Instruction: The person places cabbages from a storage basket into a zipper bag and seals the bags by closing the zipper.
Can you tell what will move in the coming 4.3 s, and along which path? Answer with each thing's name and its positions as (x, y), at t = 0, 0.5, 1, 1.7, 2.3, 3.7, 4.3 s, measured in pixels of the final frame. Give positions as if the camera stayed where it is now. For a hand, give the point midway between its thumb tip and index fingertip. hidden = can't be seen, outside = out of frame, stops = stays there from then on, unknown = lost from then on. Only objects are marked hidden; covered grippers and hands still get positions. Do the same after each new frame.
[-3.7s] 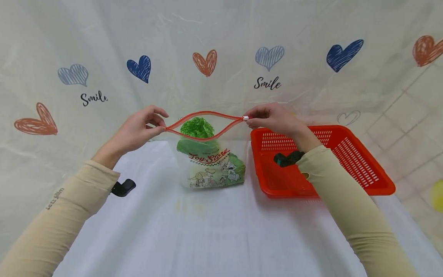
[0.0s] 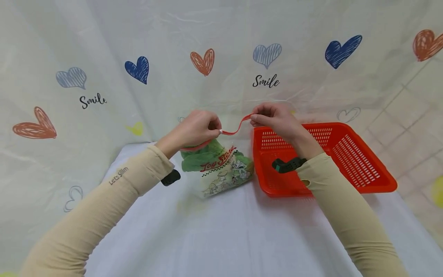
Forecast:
clear Toy Story zipper bag with cabbages: (217, 160) (219, 159) (217, 159) (215, 160) (216, 160) (219, 163) (215, 143)
left hand: (224, 132) (224, 132) (209, 132) (196, 151) (218, 134) (191, 141) (182, 118)

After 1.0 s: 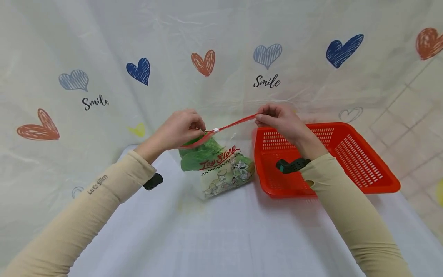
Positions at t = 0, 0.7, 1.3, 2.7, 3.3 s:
clear Toy Story zipper bag with cabbages: (217, 159) (216, 161) (217, 161) (220, 163) (216, 144)
left hand: (210, 133) (197, 151) (219, 135) (192, 142) (183, 119)

